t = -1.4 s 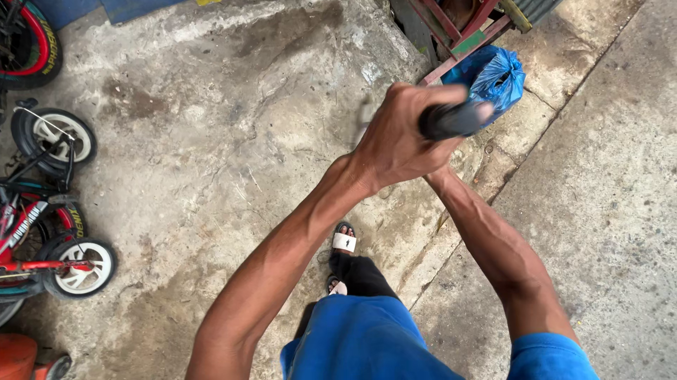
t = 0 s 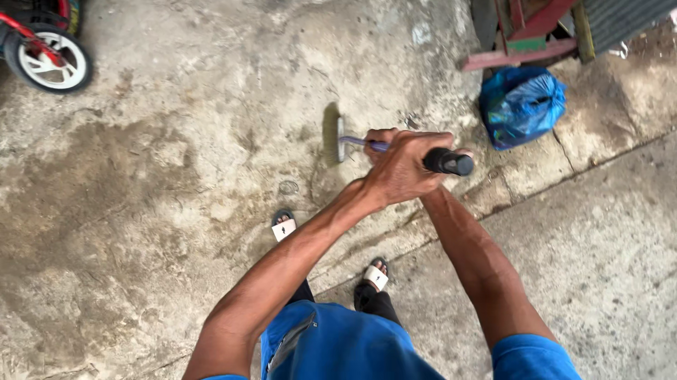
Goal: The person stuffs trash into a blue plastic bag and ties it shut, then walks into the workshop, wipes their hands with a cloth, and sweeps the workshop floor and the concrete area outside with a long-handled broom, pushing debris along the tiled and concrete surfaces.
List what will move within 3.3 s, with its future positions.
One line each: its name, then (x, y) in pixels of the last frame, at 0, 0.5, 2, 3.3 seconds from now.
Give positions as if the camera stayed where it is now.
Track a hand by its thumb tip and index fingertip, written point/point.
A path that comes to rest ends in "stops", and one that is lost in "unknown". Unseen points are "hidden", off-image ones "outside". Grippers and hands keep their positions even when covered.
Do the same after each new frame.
long-handled purple broom: (381, 147) (431, 178) (524, 199) (531, 235)
left hand: (463, 161)/(437, 163) (555, 218)/(528, 219) (586, 272)/(607, 255) (626, 307)/(603, 309)
right hand: (360, 144)/(362, 141) (409, 171)/(411, 165) (481, 178)/(480, 179) (482, 216)/(480, 209)

